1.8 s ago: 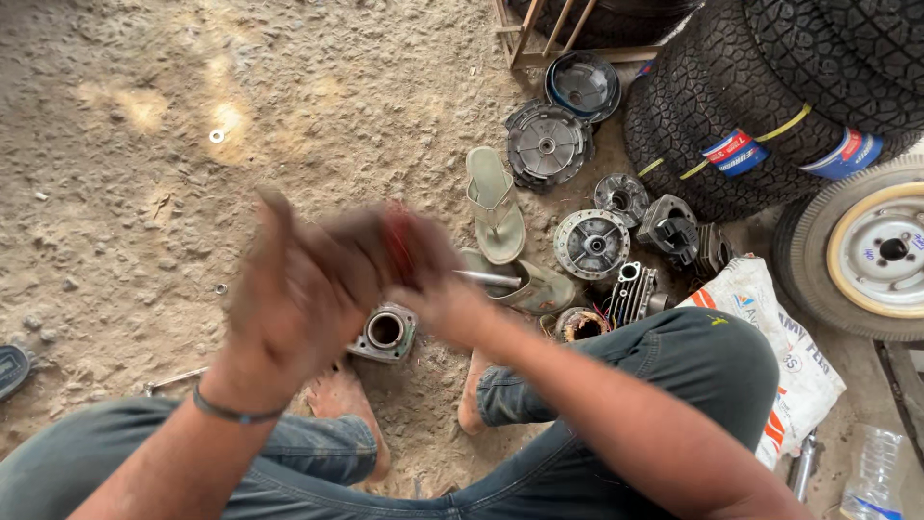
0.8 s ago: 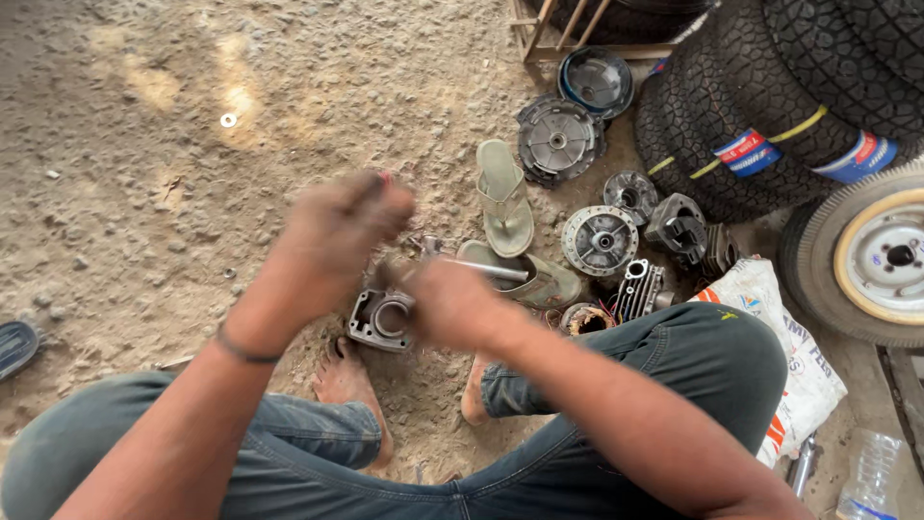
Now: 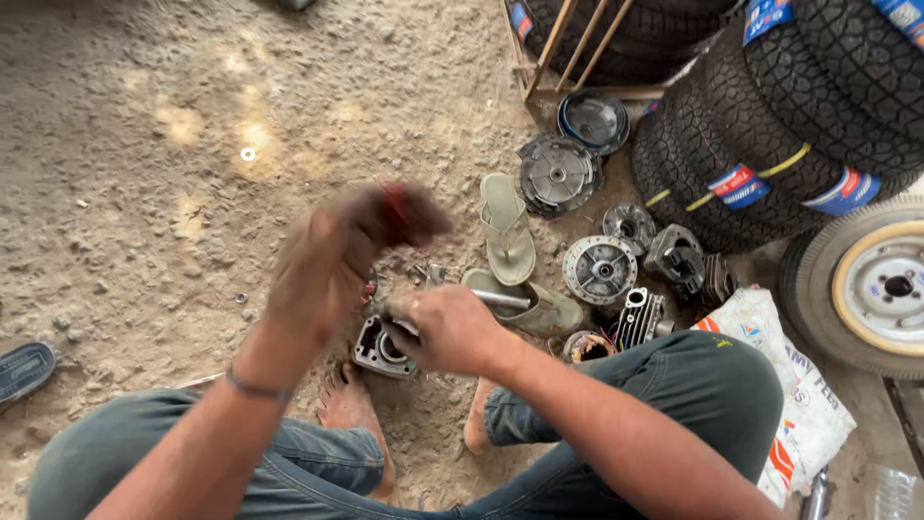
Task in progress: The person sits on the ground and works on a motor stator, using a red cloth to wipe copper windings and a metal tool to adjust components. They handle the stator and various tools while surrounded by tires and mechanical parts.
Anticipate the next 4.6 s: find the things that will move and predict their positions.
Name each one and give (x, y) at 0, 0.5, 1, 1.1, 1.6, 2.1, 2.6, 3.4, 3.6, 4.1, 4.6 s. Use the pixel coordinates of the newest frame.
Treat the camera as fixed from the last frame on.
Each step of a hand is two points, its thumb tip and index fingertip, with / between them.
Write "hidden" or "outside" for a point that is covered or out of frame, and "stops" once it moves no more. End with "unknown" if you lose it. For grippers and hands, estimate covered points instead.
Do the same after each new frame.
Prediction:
red copper wire coil: (396, 208) (399, 191) (465, 321) (479, 349) (476, 315) (434, 238) (417, 230) (393, 192) (419, 237) (473, 332) (480, 330)
left hand: (391, 228)/(446, 221) (435, 238)/(426, 240) (435, 279)/(424, 277) (478, 389)/(492, 360) (455, 338)/(490, 316) (449, 255)/(457, 262) (437, 251)/(411, 273) (393, 214)/(428, 205) (445, 321)/(409, 336) (485, 354)/(477, 340) (480, 317)/(499, 355)
right hand: (399, 319)/(402, 309) (405, 315)/(401, 297) (433, 278)/(438, 275) (454, 242)/(448, 233) (435, 294)/(427, 283) (404, 370)/(395, 363) (438, 332)/(416, 318) (398, 369)/(383, 358) (473, 236)/(467, 224) (496, 213)/(488, 205) (465, 251)/(457, 238)

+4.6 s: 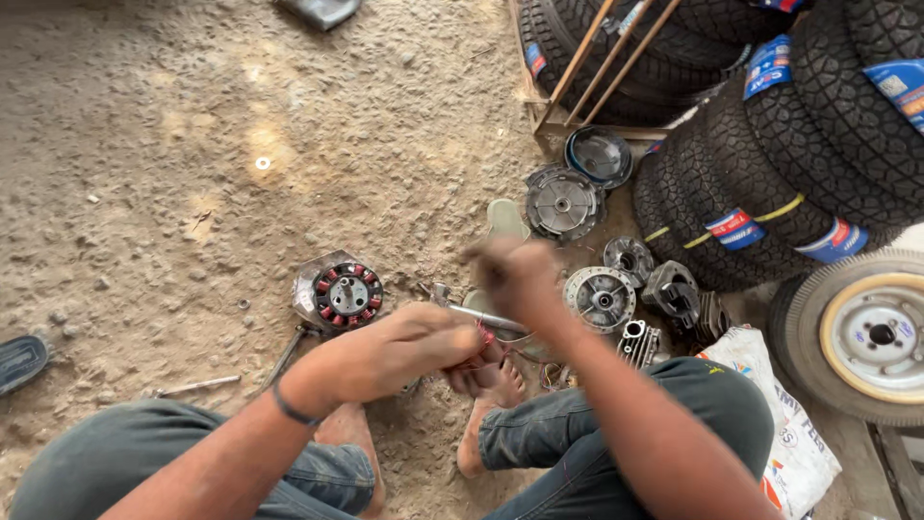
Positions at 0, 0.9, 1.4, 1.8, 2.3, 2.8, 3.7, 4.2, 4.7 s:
red copper wire coil: (484, 341) hidden hidden (297, 108) (406, 176) (487, 320) hidden hidden (469, 280)
left hand: (484, 328)/(502, 365) (462, 283)/(443, 278) (503, 316)/(492, 351) (364, 117)/(340, 127) (458, 214)/(457, 231) (488, 292)/(490, 293) (496, 299)/(491, 303) (496, 305)/(481, 308) (491, 312)/(485, 299)
right hand: (467, 266)/(459, 253) (480, 269)/(460, 253) (492, 251)/(487, 233) (563, 286)/(550, 270) (469, 325)/(453, 321) (501, 274)/(481, 270) (460, 288)/(449, 278) (443, 308)/(443, 277) (445, 308)/(452, 267)

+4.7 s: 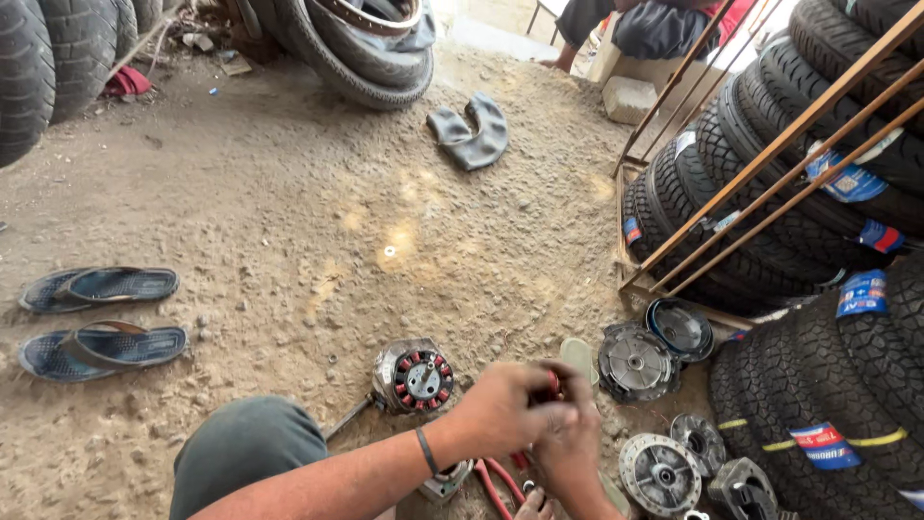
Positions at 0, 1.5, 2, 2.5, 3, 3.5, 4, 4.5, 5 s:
red copper wire coil: (553, 384) (526, 381) (514, 376) (515, 374) (543, 401) (544, 386) (560, 399) (568, 396) (548, 380)
left hand: (569, 416)/(563, 405) (516, 361)/(526, 358) (498, 351)/(517, 365) (513, 368)/(525, 368) (536, 395)/(540, 408) (536, 382)/(545, 394) (548, 396)/(544, 403) (566, 397)/(565, 394) (545, 355)/(550, 371)
right hand: (525, 403)/(540, 370) (515, 415)/(544, 348) (500, 417)/(537, 351) (515, 413)/(527, 339) (526, 402)/(520, 377) (528, 392)/(533, 366) (530, 410)/(536, 374) (539, 399)/(543, 365) (532, 409)/(545, 344)

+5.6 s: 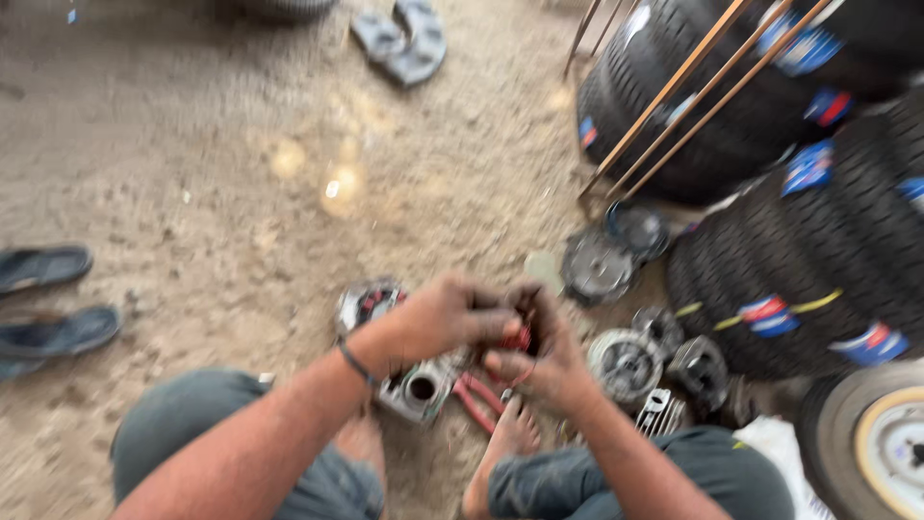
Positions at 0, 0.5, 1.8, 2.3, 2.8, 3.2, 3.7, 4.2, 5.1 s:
red copper wire coil: (514, 335) (497, 361) (463, 243) (497, 291) (490, 318) (494, 314) (496, 307) (497, 300) (472, 276)
left hand: (509, 329)/(515, 331) (513, 333)/(504, 346) (442, 247)/(453, 253) (483, 294)/(486, 288) (484, 317)/(490, 282) (469, 320)/(465, 307) (474, 339)/(469, 341) (501, 317)/(501, 300) (467, 266)/(462, 257)
right hand: (493, 358)/(510, 306) (500, 377)/(505, 318) (499, 381)/(503, 347) (500, 314)/(500, 276) (502, 311)/(508, 301) (488, 322)/(491, 292) (480, 355)/(499, 354) (496, 305)/(504, 301) (518, 331)/(512, 332)

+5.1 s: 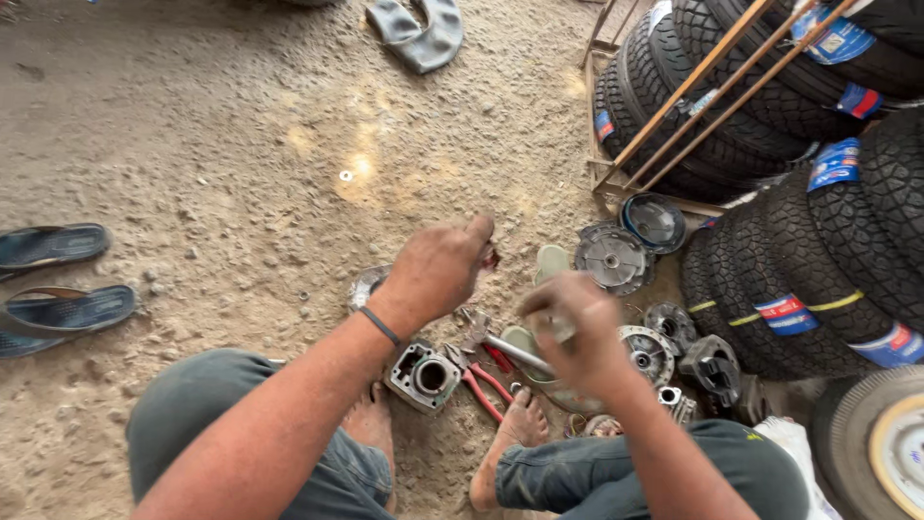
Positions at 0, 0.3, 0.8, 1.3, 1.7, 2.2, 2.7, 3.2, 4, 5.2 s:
red copper wire coil: (488, 257) (497, 262) (486, 236) (503, 266) (497, 276) (491, 265) (504, 295) (506, 257) (499, 273) (518, 263)
left hand: (483, 247)/(477, 237) (493, 248)/(485, 236) (479, 233)/(469, 227) (505, 254)/(498, 249) (495, 273)/(490, 261) (503, 257)/(497, 251) (509, 284)/(497, 273) (506, 262)/(502, 248) (504, 256)/(498, 244) (513, 267)/(511, 254)
right hand: (535, 314)/(530, 315) (564, 266)/(561, 239) (490, 331)/(479, 309) (509, 333)/(500, 323) (499, 315)/(503, 329) (529, 309)/(526, 316) (538, 300)/(531, 310) (577, 244)/(566, 252) (543, 314)/(543, 324) (498, 333)/(501, 320)

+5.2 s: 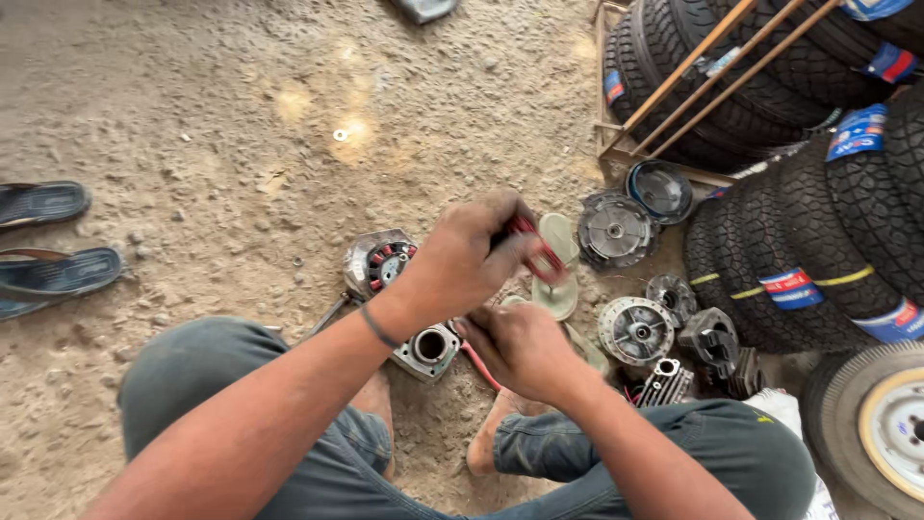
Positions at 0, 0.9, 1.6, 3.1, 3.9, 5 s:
red copper wire coil: (537, 250) (522, 225) (553, 251) (516, 273) (421, 106) (538, 252)
left hand: (531, 253)/(530, 240) (527, 225)/(521, 220) (543, 245)/(541, 233) (520, 275)/(526, 261) (384, 106)/(398, 111) (526, 246)/(524, 246)
right hand: (508, 320)/(511, 307) (519, 308)/(512, 291) (503, 308)/(507, 298) (555, 301)/(545, 283) (512, 296)/(519, 290) (598, 244)/(566, 236)

